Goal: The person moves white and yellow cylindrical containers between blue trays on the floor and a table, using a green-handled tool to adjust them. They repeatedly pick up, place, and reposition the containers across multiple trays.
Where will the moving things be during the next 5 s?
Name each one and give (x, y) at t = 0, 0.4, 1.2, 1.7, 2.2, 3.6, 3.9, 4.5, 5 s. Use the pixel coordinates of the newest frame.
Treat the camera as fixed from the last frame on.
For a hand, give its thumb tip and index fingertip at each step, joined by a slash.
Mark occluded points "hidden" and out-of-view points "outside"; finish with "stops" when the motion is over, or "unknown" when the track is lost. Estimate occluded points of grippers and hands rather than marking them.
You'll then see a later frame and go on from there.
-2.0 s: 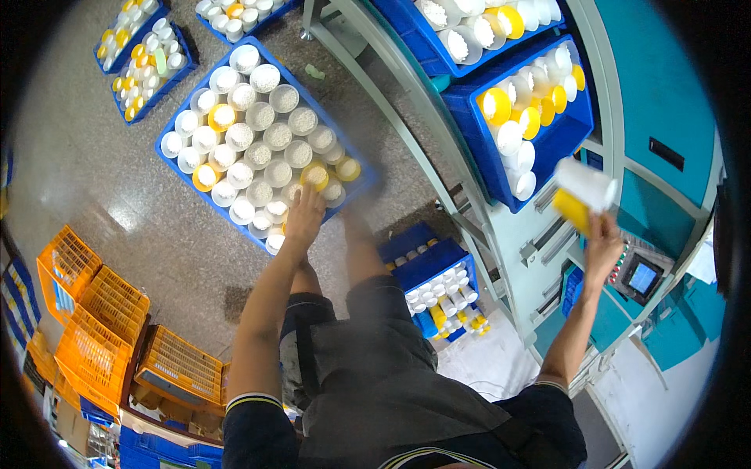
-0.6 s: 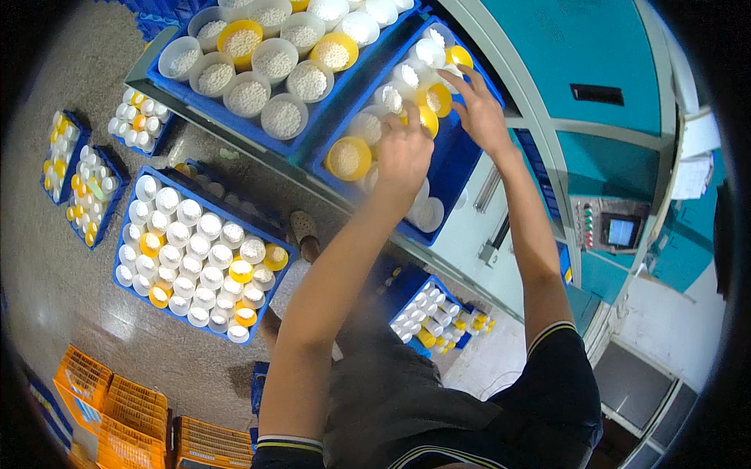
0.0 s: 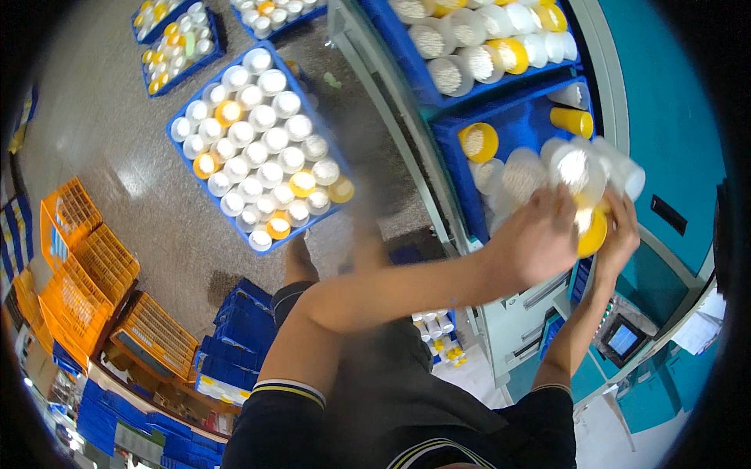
bunch of white and yellow cups: (557, 188) (269, 254) (266, 222) (258, 232) (260, 226) hidden hidden hidden hidden
bunch of white and yellow cups: (613, 174) (347, 226) (298, 208) (298, 208) (298, 208) hidden hidden hidden hidden
white and yellow cup pair: (571, 109) (571, 109) (571, 109) (566, 107) (459, 244) hidden hidden hidden hidden
large bunch of white and yellow cups: hidden hidden hidden hidden hidden outside outside (173, 137) (200, 139)
large bunch of white and yellow cups: hidden hidden hidden hidden hidden (498, 36) (525, 33) (248, 188) (248, 188)
left hand: (551, 233)/(558, 213) (276, 270)/(276, 259) (258, 243)/(261, 229) (256, 247)/(260, 235) (260, 260)/(269, 242) outside outside (186, 163)/(211, 136) (197, 147)/(222, 129)
right hand: (606, 211)/(608, 190) (374, 240)/(359, 226) (436, 187)/(434, 172) (569, 106)/(578, 107) (475, 263)/(484, 255) (453, 29)/(492, 19) (483, 18)/(532, 13) (223, 201)/(250, 165) (234, 195)/(255, 176)

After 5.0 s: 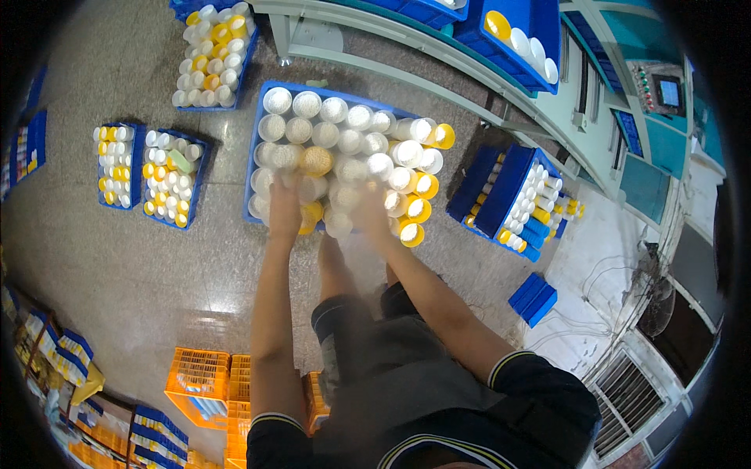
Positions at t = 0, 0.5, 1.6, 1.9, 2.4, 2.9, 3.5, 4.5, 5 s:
large bunch of white and yellow cups: (293, 188) (332, 188) (332, 188) (332, 188) (332, 188) (332, 188) hidden hidden hidden
large bunch of white and yellow cups: (358, 193) (379, 198) (379, 198) (379, 198) (379, 198) (379, 198) hidden hidden hidden
bunch of white cups with one yellow: hidden hidden (309, 26) (304, 110) (314, 126) (332, 116) (332, 116) hidden hidden
bunch of white cups with one yellow: hidden hidden (499, 26) (392, 116) (369, 138) (379, 130) (379, 130) hidden hidden
pair of translucent white cups: hidden outside outside outside outside outside outside (490, 16) outside
pair of translucent white cups: hidden outside outside outside outside outside outside (521, 51) (529, 44)
white and yellow cup pair: (508, 34) (508, 34) (508, 34) (508, 34) (508, 34) (508, 34) hidden (507, 34) outside
pair of translucent white cups: (543, 62) (543, 62) (543, 62) (543, 62) (543, 62) (543, 62) (543, 62) (530, 69) (523, 33)
left hand: (292, 199)/(302, 166) (335, 97)/(337, 65) (293, 32)/(300, 14) (306, 122)/(306, 108) (320, 137)/(319, 123) (341, 62)/(337, 52) outside (486, 33)/(490, 26) outside
right hand: (351, 209)/(357, 179) (423, 100)/(423, 70) (512, 30)/(501, 14) (389, 122)/(386, 111) (365, 154)/(364, 140) (438, 52)/(440, 31) outside (533, 73)/(523, 64) (526, 42)/(524, 41)

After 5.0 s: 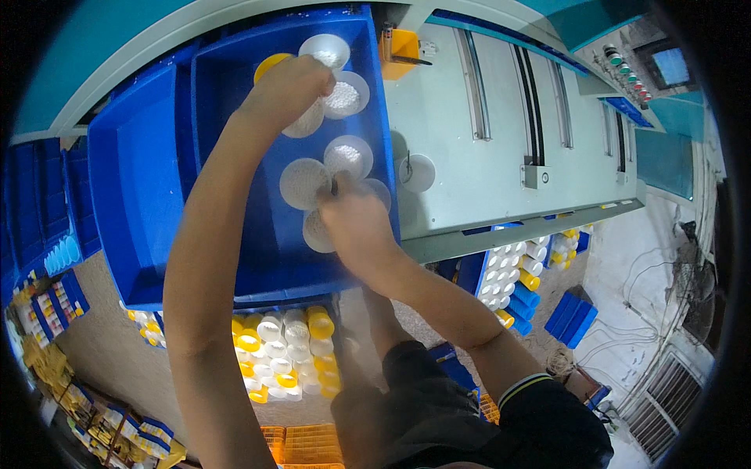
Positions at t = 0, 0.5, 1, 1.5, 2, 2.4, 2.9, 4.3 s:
blue plastic tray: (293, 158) (293, 158) (293, 158) (293, 158) (298, 157) (301, 152) (305, 229) (233, 402)
pair of translucent white cups: (336, 73) (256, 333) stops
pair of translucent white cups: (358, 176) (363, 131) (363, 148) stops
white and yellow cup pair: (291, 96) (301, 68) (296, 73) (301, 78) (259, 77) (237, 334) stops
pair of translucent white cups: (312, 205) (314, 157) (296, 174) (314, 176) (314, 176) (314, 176) (314, 176) (243, 399)
left hand: (310, 91)/(321, 83) (306, 107)/(317, 79) (289, 179)/(288, 177) (292, 285)/(284, 274) (327, 261)/(327, 253) (336, 258)/(338, 256) (339, 357)/(341, 348) (273, 427)/(269, 421)
right hand: (330, 206)/(332, 200) (340, 152)/(343, 122) (310, 69)/(301, 59) (320, 68)/(316, 49) (270, 69)/(274, 51) (399, 100)/(413, 82) (444, 258)/(451, 225) (234, 410)/(233, 408)

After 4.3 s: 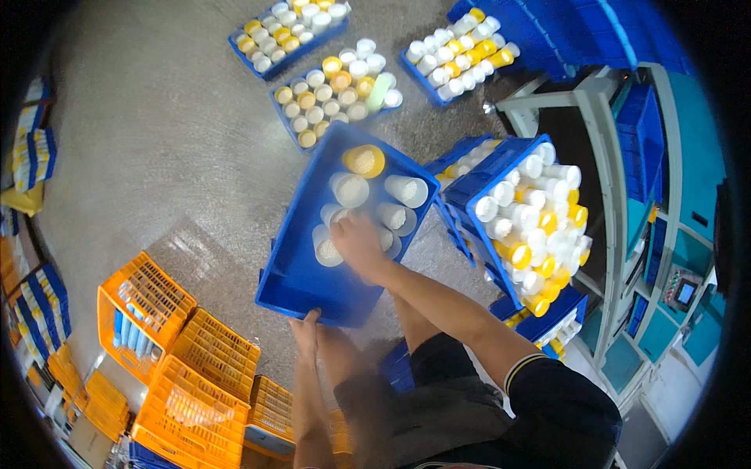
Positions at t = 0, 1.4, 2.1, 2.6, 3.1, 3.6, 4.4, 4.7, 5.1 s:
blue plastic tray: (346, 225) (357, 185) stops
pair of translucent white cups: (333, 234) (346, 186) stops
white and yellow cup pair: hidden hidden (297, 2) (268, 15) (360, 163) (381, 180) (308, 56) (291, 3) (294, 3)
pair of translucent white cups: hidden hidden (316, 19) (305, 44) (343, 217) (353, 210) (321, 127) (317, 23) (314, 17)
left hand: (317, 310)/(305, 296) (251, 218)/(246, 219) (293, 6)/(291, 1) (252, 16)/(251, 14) (337, 163)/(341, 161) (376, 176)/(373, 175) (297, 63)/(294, 60) (285, 6)/(280, 4) (294, 7)/(290, 3)
right hand: (339, 236)/(340, 232) (357, 203)/(359, 197) (308, 29)/(309, 23) (295, 54)/(299, 54) (330, 220)/(331, 222) (338, 207)/(339, 209) (311, 142)/(315, 137) (310, 37)/(311, 34) (315, 29)/(322, 22)

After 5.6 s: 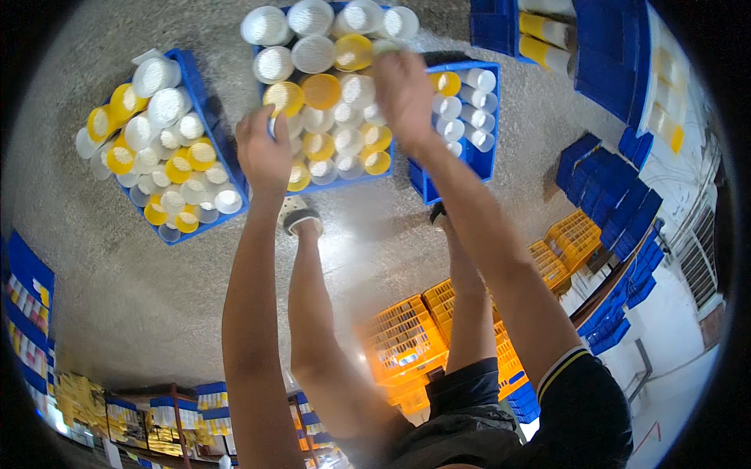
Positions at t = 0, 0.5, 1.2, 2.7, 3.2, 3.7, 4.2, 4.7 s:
light green flat strip: (386, 49) (344, 147) stops
pair of yellow cups: (302, 95) (291, 108) (483, 141) (468, 91) stops
pair of translucent white cups: (364, 91) (366, 88) (492, 172) (458, 134) (466, 136) stops
pair of translucent white cups: (293, 59) (293, 59) (293, 59) (293, 59) (293, 59) (293, 59) (297, 81) (439, 151)
white and yellow cup pair: hidden (369, 53) (369, 53) (369, 53) (369, 53) (367, 52) (415, 90) (442, 194)
left hand: (282, 117)/(271, 108) (288, 114)/(272, 128) (471, 142)/(464, 143) (396, 245)/(393, 238) (409, 228)/(406, 220) (330, 164)/(319, 157) (298, 82)/(288, 88) (430, 155)/(430, 155)
right hand: (374, 77)/(374, 65) (380, 122)/(366, 101) (487, 180)/(488, 175) (452, 144)/(455, 145) (481, 125)/(476, 125) (397, 53)/(396, 39) (426, 119)/(424, 105) (444, 204)/(444, 202)

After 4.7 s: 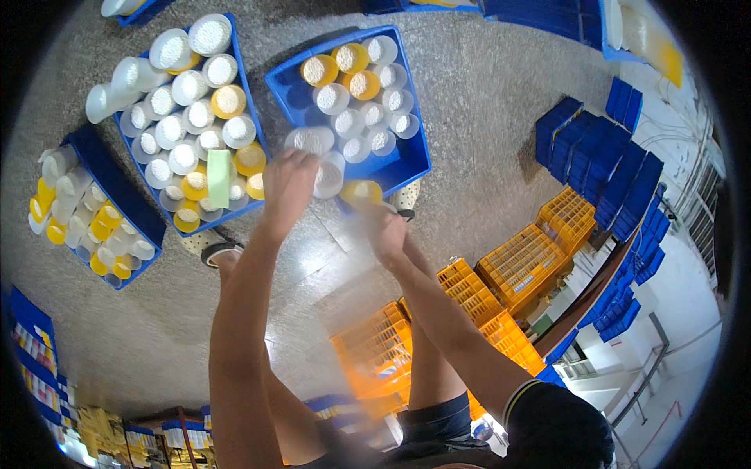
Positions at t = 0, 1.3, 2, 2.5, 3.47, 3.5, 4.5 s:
white and yellow cup pair: (52, 235) (52, 235) (52, 235) (65, 217) (360, 191) (360, 188) (347, 162)
pair of translucent white cups: (68, 196) (68, 196) (68, 196) (78, 190) (396, 154) (395, 152) (395, 133)
pair of translucent white cups: (317, 158) (302, 104) stops
white and yellow cup pair: (364, 202) (340, 151) hidden hidden (333, 158) stops
left hand: (311, 165)/(311, 165) (274, 262)/(270, 254) (186, 244)/(183, 236) (67, 219)/(68, 220) (357, 193)/(356, 194) (356, 188)/(354, 190) (374, 175)/(376, 170)
right hand: (366, 214)/(367, 211) (344, 164)/(347, 168) (182, 47)/(180, 42) (86, 197)/(87, 193) (406, 163)/(399, 160) (404, 159)/(397, 156) (380, 143)/(380, 142)

